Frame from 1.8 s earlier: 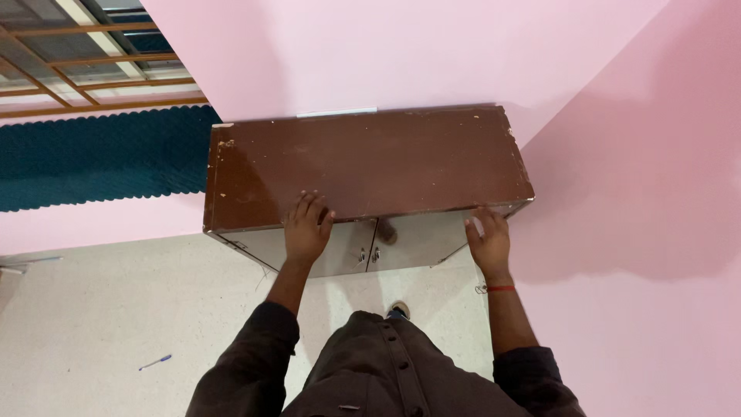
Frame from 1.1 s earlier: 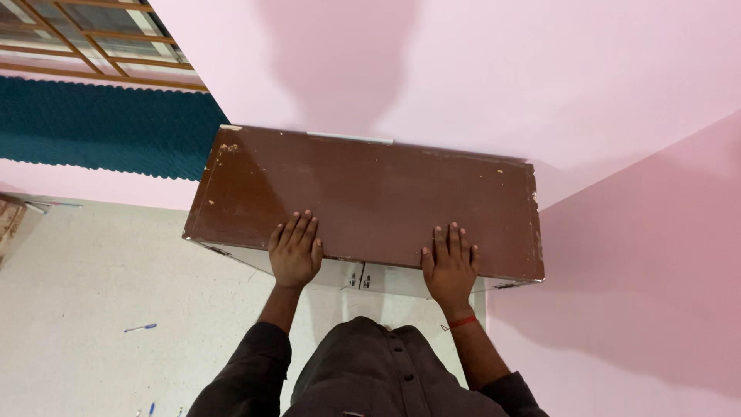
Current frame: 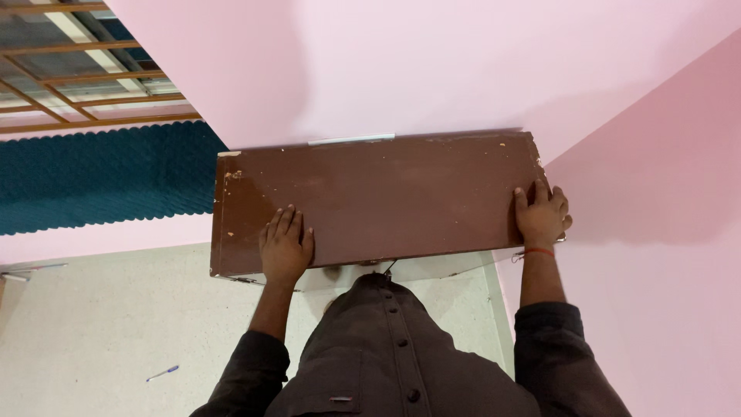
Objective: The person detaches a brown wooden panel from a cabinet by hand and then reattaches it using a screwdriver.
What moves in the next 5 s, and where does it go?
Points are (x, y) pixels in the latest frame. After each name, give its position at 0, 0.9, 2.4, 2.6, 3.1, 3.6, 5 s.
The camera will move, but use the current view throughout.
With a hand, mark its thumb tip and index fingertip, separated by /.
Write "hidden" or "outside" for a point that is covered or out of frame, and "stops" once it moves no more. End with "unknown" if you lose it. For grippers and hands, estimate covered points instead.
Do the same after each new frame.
brown wooden cabinet: (382, 203) (375, 186) (387, 180) (383, 181) (384, 169) (388, 172) (356, 220)
brown cabinet door: (446, 266) (446, 266) (446, 266) (446, 266) (446, 266) (446, 266) (432, 389)
left hand: (308, 229)/(298, 212) (300, 210)/(292, 194) (300, 197)/(295, 178) (297, 191)/(292, 172) (295, 171)/(291, 152) (314, 188)/(306, 161) (345, 337)/(351, 322)
right hand: (517, 191)/(540, 181) (521, 182)/(545, 175) (529, 201)/(555, 198) (525, 207)/(553, 205) (525, 210)/(553, 212) (480, 236)/(493, 236) (409, 384)/(430, 366)

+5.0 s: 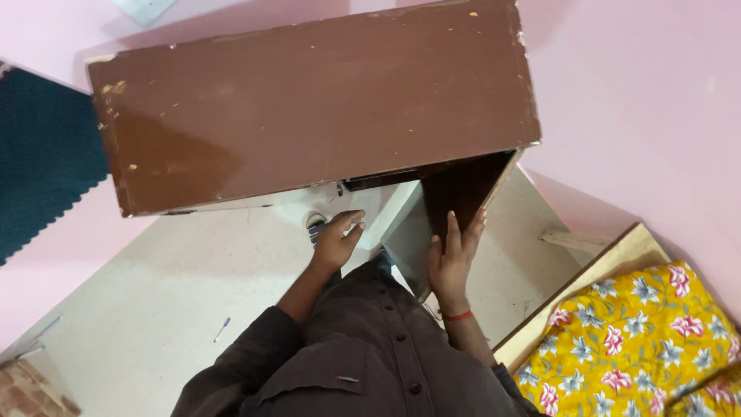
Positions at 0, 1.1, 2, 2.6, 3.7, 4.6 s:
brown wooden cabinet: (318, 104) (318, 104) (318, 104) (318, 104) (318, 104) (362, 28)
brown cabinet door: (457, 226) (434, 149) (451, 155) (451, 165) (422, 140) (422, 140)
left hand: (361, 228)/(361, 215) (312, 174)/(313, 155) (360, 148)/(361, 120) (369, 164)/(351, 123) (428, 106)/(439, 87) (450, 100)/(467, 86)
right hand: (434, 238)/(448, 213) (388, 146)/(394, 150) (383, 148)/(390, 153) (383, 164)/(384, 162) (477, 102)/(489, 97) (494, 86)/(502, 82)

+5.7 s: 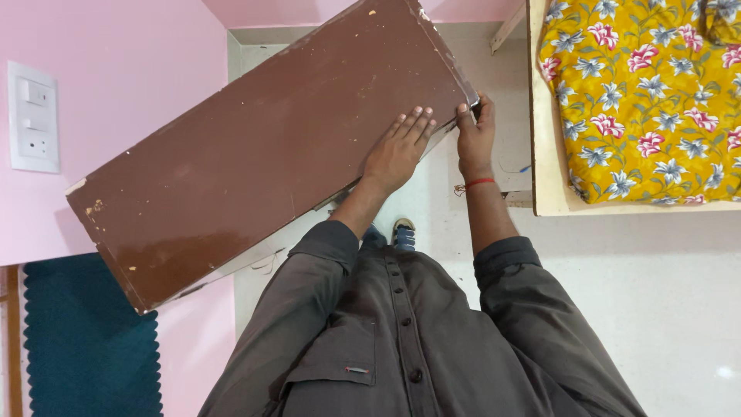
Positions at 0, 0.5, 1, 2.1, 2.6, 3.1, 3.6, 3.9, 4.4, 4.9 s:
brown wooden cabinet: (276, 148) (265, 131) (257, 118) (248, 143) (205, 124) (167, 97) (157, 96) (162, 93) (158, 91) (213, 123)
left hand: (417, 146)/(430, 119) (418, 145)/(435, 122) (408, 170)/(430, 150) (300, 198)/(293, 172) (140, 182)/(107, 169) (104, 170)/(71, 162) (92, 177)/(81, 170) (87, 174)/(81, 170) (79, 177)/(76, 173) (121, 206)/(117, 193)
right hand: (462, 107)/(471, 93) (469, 118)/(480, 104) (469, 152)/(484, 141) (329, 212)/(320, 187) (212, 202)/(187, 179) (95, 181)/(65, 166) (78, 185)/(47, 171) (77, 180)/(53, 166) (74, 184)/(53, 167) (137, 208)/(135, 198)

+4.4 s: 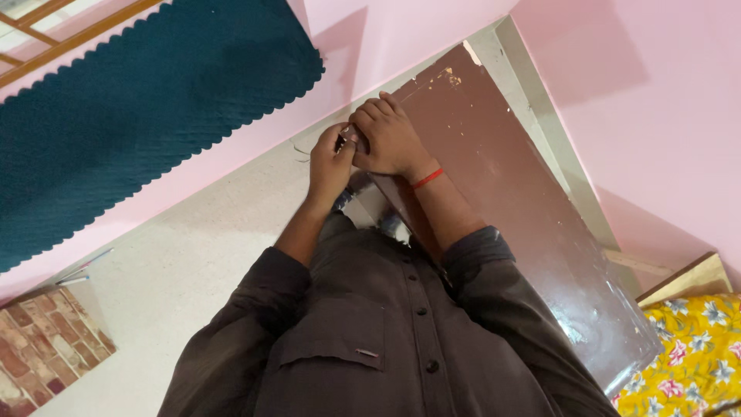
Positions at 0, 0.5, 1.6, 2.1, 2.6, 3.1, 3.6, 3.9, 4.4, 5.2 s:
brown wooden cabinet: (515, 220) (517, 277) (511, 295) (515, 304) (535, 299) (563, 301) (563, 287) (565, 286) (562, 282) (570, 275)
brown cabinet door: (507, 305) (507, 305) (507, 305) (530, 361) (518, 347) (526, 345) (551, 373) stops
left hand: (353, 138)/(349, 125) (359, 195)/(359, 172) (372, 248)/(371, 210) (366, 246)/(367, 208) (382, 229)/(385, 196) (406, 224)/(413, 193) (411, 224)/(399, 175) (412, 227)/(398, 173) (414, 233)/(395, 175) (421, 232)/(407, 170)
right hand: (354, 151)/(355, 123) (400, 253)/(399, 233) (385, 272)/(372, 261) (441, 315)/(466, 322) (451, 311)/(493, 336) (462, 316)/(508, 325) (500, 317)/(542, 322) (500, 312)/(544, 321) (503, 319)/(543, 321) (512, 314)/(545, 319)

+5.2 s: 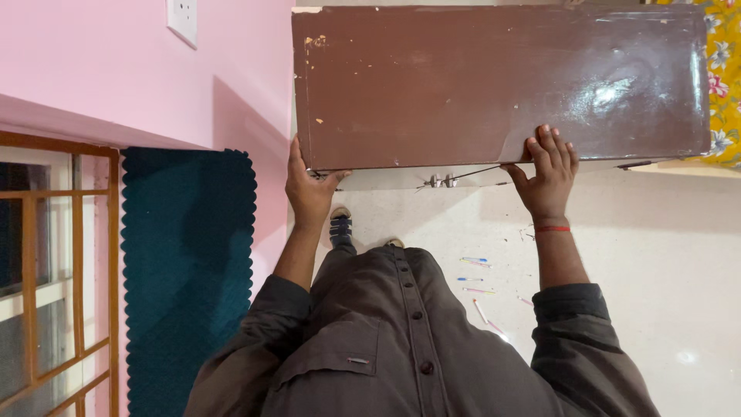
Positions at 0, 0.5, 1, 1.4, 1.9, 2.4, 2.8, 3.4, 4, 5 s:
brown wooden cabinet: (500, 87) (505, 88) (508, 108) (510, 108) (503, 119) (534, 122) (606, 103) (589, 91) (533, 68) (514, 66)
left hand: (354, 173)/(295, 138) (353, 170)/(296, 132) (358, 180)/(299, 143) (355, 174)/(295, 137) (392, 182)/(374, 150) (430, 182)/(425, 149) (432, 149)/(434, 119) (407, 159)/(387, 120) (401, 136)/(384, 93) (394, 120)/(395, 79)
right hand: (503, 166)/(529, 142) (505, 165)/(531, 143) (508, 179)/(535, 154) (505, 176)/(534, 152) (499, 179)/(532, 152) (473, 187)/(500, 152) (451, 152)/(442, 126) (410, 165)/(396, 125) (394, 137)/(390, 94) (392, 118)/(404, 64)

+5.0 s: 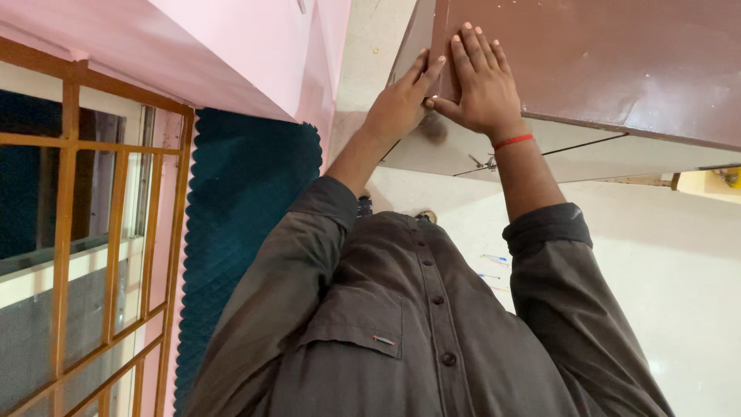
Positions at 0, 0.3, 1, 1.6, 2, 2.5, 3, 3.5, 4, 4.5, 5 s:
brown wooden cabinet: (596, 64) (597, 68) (597, 121) (643, 211) (669, 233) (701, 236) outside outside outside stops
brown cabinet door: (637, 160) (637, 160) (637, 160) (637, 160) (637, 160) (637, 160) (637, 160) (637, 160) (637, 160) outside outside
brown cabinet door: (475, 145) (475, 145) (475, 145) (475, 145) (475, 145) (475, 145) (475, 145) (475, 145) (493, 200) (468, 222) (462, 219)
left hand: (429, 103)/(442, 53) (425, 89)/(443, 44) (417, 164)/(425, 120) (411, 226)/(416, 190) (406, 233)/(413, 197) (409, 230)/(408, 188) (419, 178)/(387, 135) (493, 216)/(494, 185) (515, 211)/(508, 191) (501, 209)/(494, 208) (491, 203)/(495, 198)
right hand: (429, 100)/(458, 36) (428, 91)/(460, 25) (411, 162)/(445, 99) (402, 229)/(438, 169) (402, 238)/(435, 179) (481, 240)/(514, 214) (530, 242)/(574, 222) (560, 221)/(601, 199) (561, 226)/(575, 229) (584, 211)/(580, 197) (577, 203)/(600, 184)

